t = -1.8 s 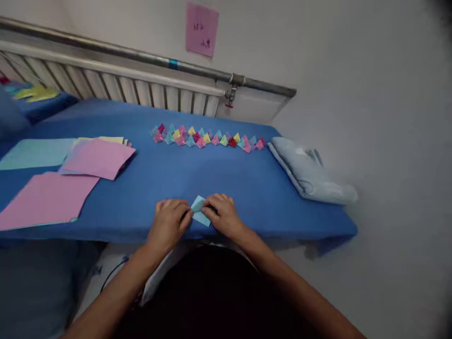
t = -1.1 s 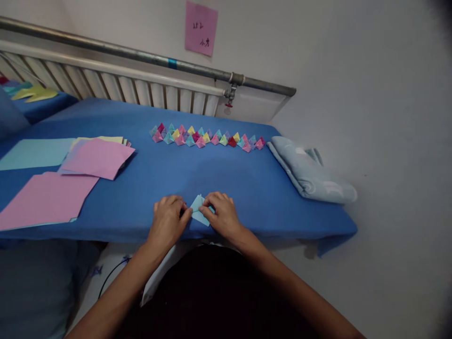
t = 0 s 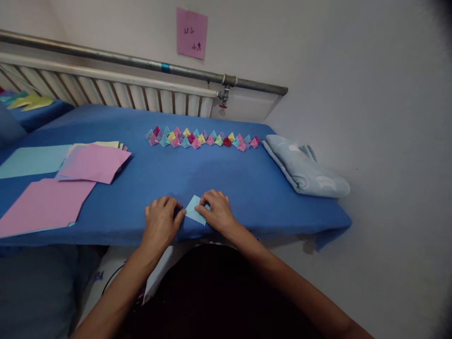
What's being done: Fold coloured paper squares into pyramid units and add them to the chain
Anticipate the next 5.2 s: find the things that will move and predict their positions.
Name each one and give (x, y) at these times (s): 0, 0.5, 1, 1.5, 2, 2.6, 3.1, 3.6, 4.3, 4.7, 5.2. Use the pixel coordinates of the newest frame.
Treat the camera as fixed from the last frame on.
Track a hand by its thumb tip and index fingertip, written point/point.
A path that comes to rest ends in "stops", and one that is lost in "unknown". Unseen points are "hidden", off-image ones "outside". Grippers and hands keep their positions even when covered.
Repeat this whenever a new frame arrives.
light blue folded paper square: (196, 210) (195, 209) (196, 207) (201, 210) (198, 209) (204, 191) (203, 201) (204, 213) (205, 208) stops
left hand: (182, 208)/(179, 207) (199, 227)/(200, 212) (198, 220)/(201, 216) (192, 202)/(201, 198) (191, 206)/(190, 201) (203, 199)/(195, 197) (193, 198)/(197, 203) (194, 219)/(200, 215) (196, 209)/(192, 212) stops
right hand: (197, 205)/(201, 208) (197, 205)/(201, 208) (200, 202)/(201, 205) (207, 186)/(212, 192) (224, 184)/(224, 187) (206, 196)/(207, 189) (212, 203)/(203, 202) (211, 221)/(206, 216) (213, 210)/(213, 213) (214, 209)/(216, 215) (214, 209)/(217, 215)

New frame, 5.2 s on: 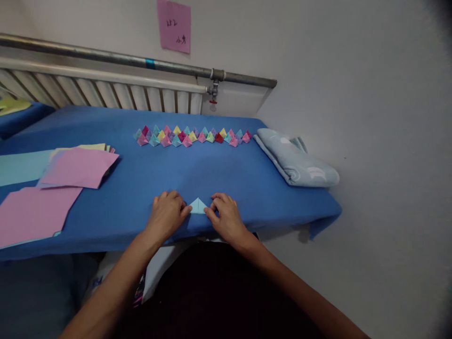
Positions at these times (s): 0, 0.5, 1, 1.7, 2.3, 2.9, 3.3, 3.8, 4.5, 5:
left hand: (189, 206)/(183, 210) (189, 206)/(183, 210) (188, 205)/(182, 206) (192, 219)/(198, 214) (194, 220)/(200, 215) (182, 226)/(191, 213) (181, 231)/(192, 212) (189, 230)/(197, 211) (189, 226)/(198, 212) (191, 228)/(202, 212)
right hand: (207, 207)/(211, 213) (206, 207)/(210, 212) (207, 208)/(210, 212) (207, 208)/(212, 212) (196, 218)/(188, 210) (197, 223)/(191, 209) (197, 224)/(190, 212) (199, 221)/(192, 212) (204, 232)/(200, 213) (206, 231)/(204, 213)

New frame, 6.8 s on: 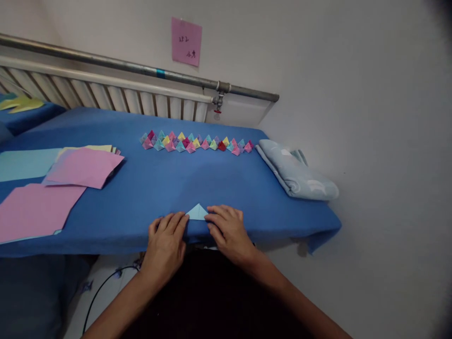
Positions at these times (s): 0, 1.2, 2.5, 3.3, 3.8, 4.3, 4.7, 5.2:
light blue folded paper square: (198, 213) (192, 212) (194, 208) (191, 207) (197, 195) (188, 197) stops
left hand: (178, 236)/(190, 215) (175, 224)/(180, 210) (190, 210)/(188, 204) (189, 210)/(189, 206) (192, 205)/(189, 208) (192, 199)/(189, 202) (189, 198)/(191, 199) (188, 199)/(192, 202)
right hand: (209, 224)/(203, 219) (196, 215)/(193, 213) (198, 208)/(196, 212) (199, 213)/(196, 212) (204, 201)/(199, 195) (196, 201)/(189, 195) (190, 200)/(186, 196) (189, 200)/(186, 193)

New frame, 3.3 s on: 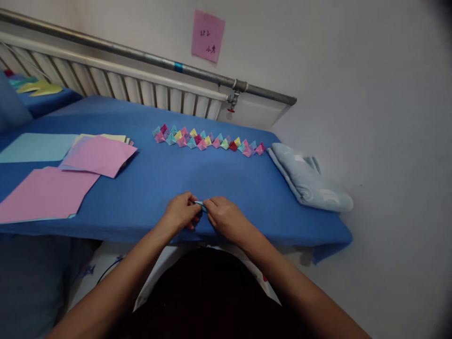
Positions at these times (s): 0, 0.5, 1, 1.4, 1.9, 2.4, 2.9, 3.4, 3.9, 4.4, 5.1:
light blue folded paper square: (201, 204) (208, 193) (200, 194) (196, 192) (196, 192) (195, 189) (204, 196) (208, 208) (205, 212) (202, 213) (199, 217)
left hand: (198, 207)/(199, 203) (202, 203)/(200, 205) (204, 197)/(201, 200) (200, 195)/(201, 197) (198, 196)/(203, 200) (198, 192)/(200, 196) (205, 192)/(205, 192) (210, 203)/(210, 202) (209, 207)/(207, 206) (208, 207)/(202, 209) (206, 212)/(200, 213)
right hand: (209, 211)/(205, 210) (214, 200)/(209, 194) (209, 199)/(201, 193) (202, 198)/(197, 193) (200, 197)/(197, 190) (201, 195)/(195, 186) (221, 191)/(215, 187) (215, 193)/(213, 199) (213, 199)/(211, 201) (213, 199)/(207, 201) (210, 204)/(208, 202)

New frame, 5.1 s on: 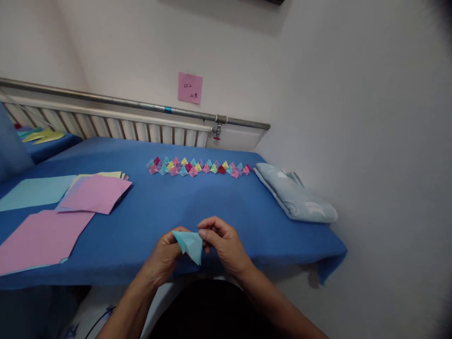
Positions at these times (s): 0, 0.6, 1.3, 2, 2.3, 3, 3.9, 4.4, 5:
light blue folded paper square: (190, 245) (186, 235) (186, 221) (189, 221) (189, 222) (188, 224) (190, 227) (194, 241) (183, 236)
left hand: (197, 240)/(192, 241) (189, 231)/(188, 234) (188, 223)/(188, 222) (188, 221)/(188, 219) (186, 222)/(188, 218) (182, 224)/(187, 214) (181, 231)/(186, 220) (184, 249)/(191, 234) (186, 244)/(175, 228)
right hand: (199, 231)/(198, 229) (204, 233)/(202, 226) (194, 224)/(185, 218) (199, 223)/(189, 221) (199, 224)/(190, 221) (196, 225)/(186, 218) (198, 226)/(189, 222) (208, 236)/(196, 233) (208, 242)/(194, 235)

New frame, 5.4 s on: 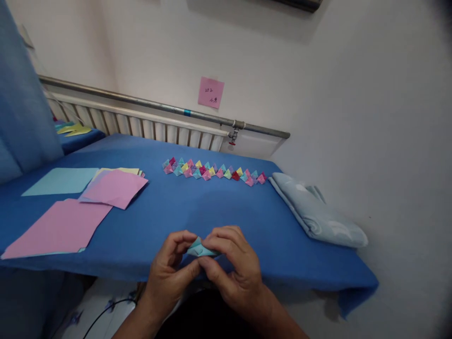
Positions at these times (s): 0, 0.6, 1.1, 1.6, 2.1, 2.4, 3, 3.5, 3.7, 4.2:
light blue folded paper square: (201, 249) (202, 253) (203, 254) (203, 253) (201, 247) (204, 251) (207, 253) (208, 246) stops
left hand: (202, 257)/(192, 240) (203, 258)/(191, 241) (204, 259)/(193, 243) (207, 258)/(195, 243) (201, 250)/(191, 237) (199, 243)/(199, 234) (205, 261)/(206, 237) (204, 253)/(205, 231) (205, 253)/(203, 231) (203, 253)/(201, 230)
right hand: (206, 257)/(202, 248) (202, 257)/(201, 250) (203, 257)/(200, 253) (202, 254)/(201, 255) (216, 256)/(211, 243) (217, 252)/(210, 242) (215, 252)/(208, 244) (212, 246)/(202, 240) (210, 245)/(201, 240) (207, 243)/(199, 238)

